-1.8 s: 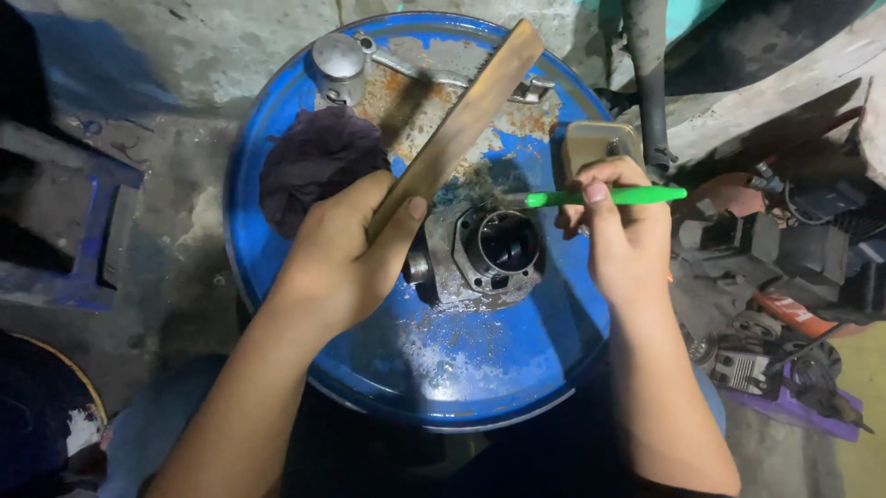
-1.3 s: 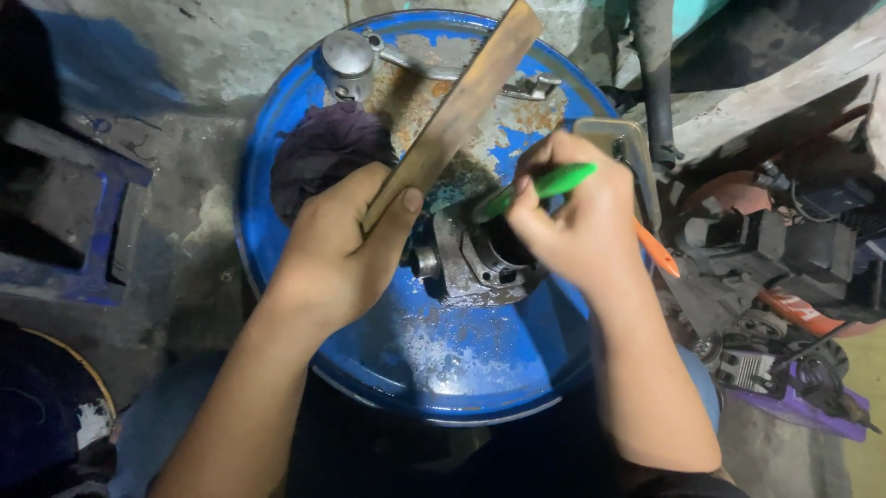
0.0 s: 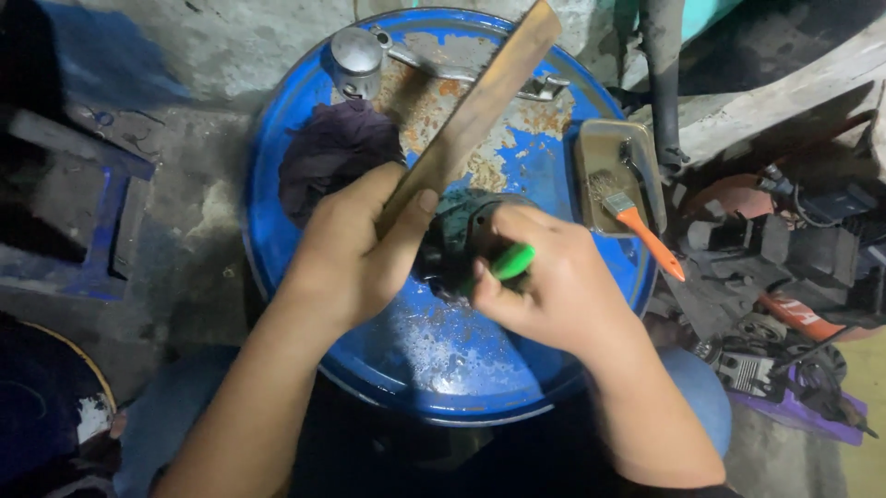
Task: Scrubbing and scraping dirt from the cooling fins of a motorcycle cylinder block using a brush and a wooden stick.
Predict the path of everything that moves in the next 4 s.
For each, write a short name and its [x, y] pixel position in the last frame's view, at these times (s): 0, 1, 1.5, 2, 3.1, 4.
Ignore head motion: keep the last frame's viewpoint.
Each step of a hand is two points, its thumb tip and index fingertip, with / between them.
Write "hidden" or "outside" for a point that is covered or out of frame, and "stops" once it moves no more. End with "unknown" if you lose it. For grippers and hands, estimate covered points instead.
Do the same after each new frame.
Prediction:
wooden-handled wire brush: [465, 122] [469, 138] [483, 143] [476, 143] [506, 206] [492, 281]
green-handled paintbrush: [496, 268] [597, 273] [559, 284] [755, 203] [614, 201] [614, 201]
left hand: [430, 197]/[399, 229] [435, 207]/[409, 240] [451, 211]/[411, 243] [446, 209]/[419, 240] [493, 297]/[504, 294] [454, 288]/[464, 299]
right hand: [479, 261]/[513, 267] [593, 257]/[600, 273] [555, 283]/[549, 279] [804, 192]/[763, 190] [563, 293]/[552, 280] [536, 312]/[545, 299]

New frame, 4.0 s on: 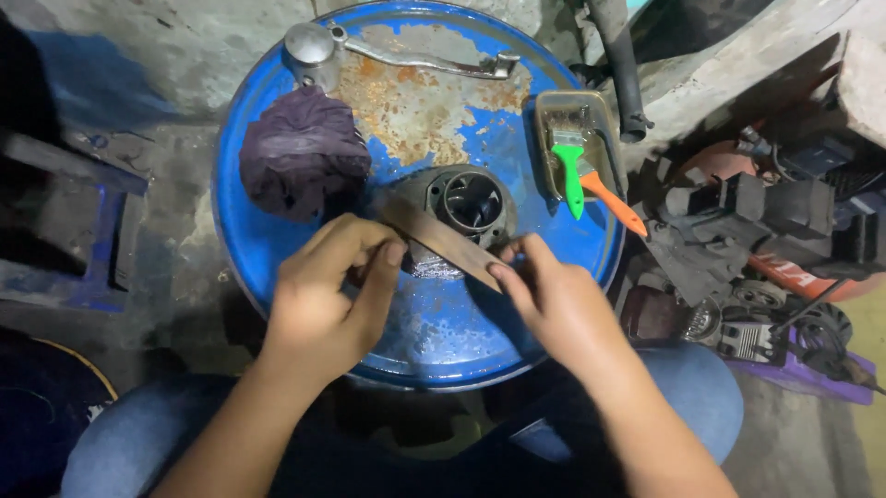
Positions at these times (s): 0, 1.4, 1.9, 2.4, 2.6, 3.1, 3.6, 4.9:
wooden-handled wire brush: [454, 249] [486, 272] [486, 274] [484, 276] [454, 262] [451, 262] [459, 259] [464, 256]
left hand: [394, 242]/[405, 252] [425, 286]/[468, 267] [446, 280]/[470, 266] [457, 292]/[470, 271] [419, 267]/[446, 257] [418, 270]/[441, 258] [430, 261]/[449, 249] [417, 262]/[450, 252]
right hand: [497, 274]/[507, 262] [512, 296]/[506, 279] [507, 309]/[493, 266] [509, 318]/[496, 269] [471, 308]/[463, 254] [470, 309]/[461, 255] [484, 296]/[474, 248] [498, 303]/[476, 256]

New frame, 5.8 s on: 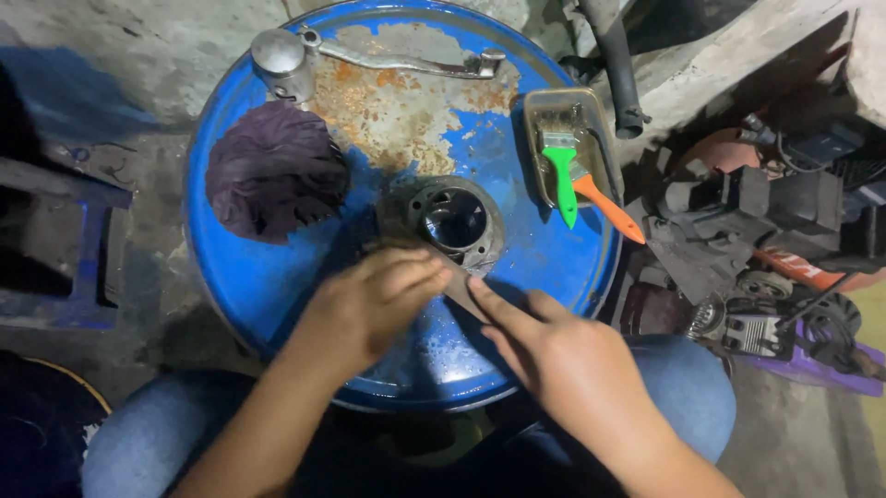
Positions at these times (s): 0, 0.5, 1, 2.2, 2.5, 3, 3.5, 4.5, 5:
wooden-handled wire brush: [464, 293] [470, 300] [459, 287] [467, 310] [426, 277] [433, 290] [443, 302] [435, 295] [426, 287]
left hand: [413, 298]/[447, 275] [425, 305]/[454, 280] [409, 294]/[446, 270] [444, 299]/[452, 278] [417, 258]/[420, 246] [427, 265]/[427, 257] [437, 275]/[433, 272] [428, 306]/[435, 272] [409, 296]/[427, 255]
right hand: [486, 336]/[474, 279] [494, 342]/[480, 283] [480, 323]/[469, 270] [507, 371]/[464, 294] [456, 338]/[431, 267] [462, 346]/[434, 273] [473, 356]/[440, 283] [453, 367]/[439, 289] [447, 346]/[433, 277]

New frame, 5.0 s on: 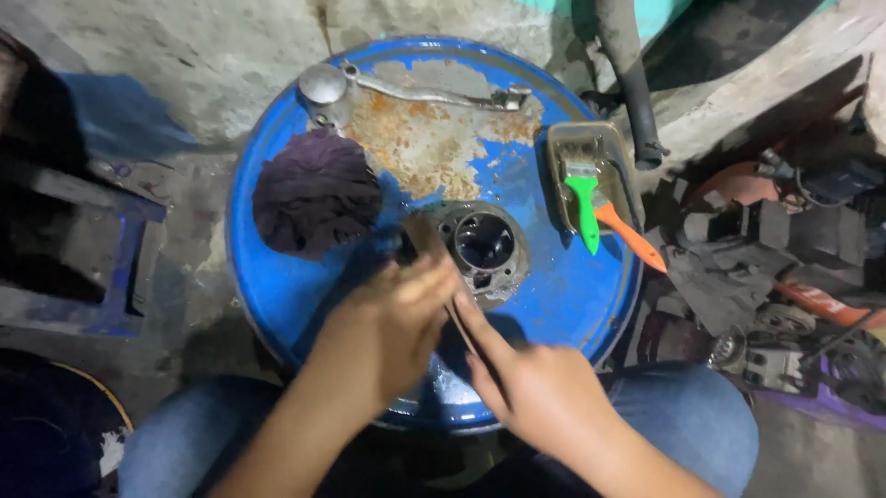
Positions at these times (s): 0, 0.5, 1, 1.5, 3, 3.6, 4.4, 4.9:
wooden-handled wire brush: [454, 304] [462, 292] [466, 290] [475, 298] [476, 296] [465, 293] [473, 312] [468, 325]
left hand: [438, 313]/[457, 273] [448, 317]/[452, 270] [449, 333]/[448, 281] [456, 335]/[455, 295] [462, 327]/[464, 284] [451, 318]/[455, 276] [460, 301]/[440, 237] [460, 315]/[443, 242]
right hand: [473, 363]/[461, 295] [492, 339]/[463, 292] [497, 341]/[465, 299] [513, 356]/[479, 307] [498, 339]/[473, 302] [490, 343]/[462, 296] [492, 368]/[466, 364] [466, 418]/[492, 421]

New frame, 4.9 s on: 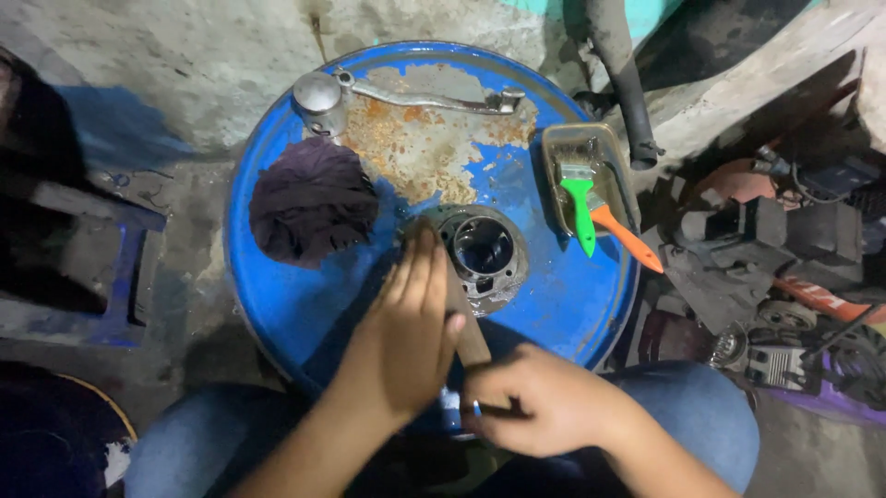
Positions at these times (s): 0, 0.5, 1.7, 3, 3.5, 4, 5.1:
wooden-handled wire brush: [467, 329] [470, 335] [489, 318] [486, 303] [505, 297] [490, 290] [496, 289]
left hand: [459, 319]/[440, 247] [467, 337]/[446, 262] [483, 352]/[455, 275] [474, 332]/[433, 267] [467, 330]/[451, 284] [437, 307]/[413, 268] [443, 302]/[415, 285]
right hand: [466, 422]/[493, 424] [473, 440]/[518, 434] [523, 394]/[495, 354] [506, 335]/[529, 323] [544, 308]/[570, 305] [542, 300]/[582, 288] [560, 300]/[594, 294]

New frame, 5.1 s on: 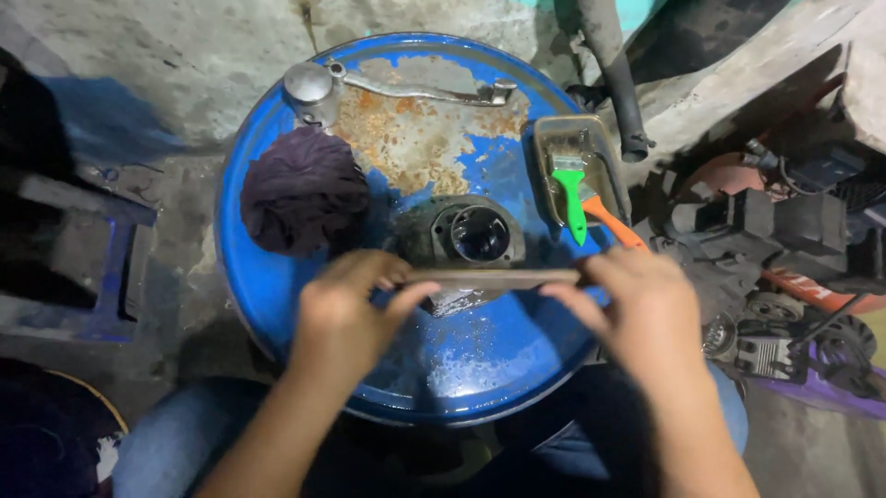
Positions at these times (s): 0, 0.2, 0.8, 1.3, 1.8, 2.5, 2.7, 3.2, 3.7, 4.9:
wooden-handled wire brush: [489, 278] [501, 274] [494, 269] [497, 275] [556, 226] [519, 278] [513, 244] [525, 262] [546, 264] [505, 215]
left hand: [437, 291]/[408, 275] [461, 296]/[432, 292] [446, 294]/[417, 288] [436, 279]/[413, 272] [486, 254]/[476, 203] [500, 258]/[470, 195] [499, 255]/[474, 190] [494, 257]/[468, 192] [483, 257]/[469, 194] [488, 262]/[472, 200]
right hand: [552, 290]/[585, 283] [559, 264]/[580, 249] [545, 265]/[558, 246] [532, 280]/[520, 251] [562, 250]/[562, 197] [511, 286]/[514, 244] [506, 245]/[501, 203] [525, 264]/[512, 226] [547, 269]/[516, 232] [512, 221]/[483, 204]

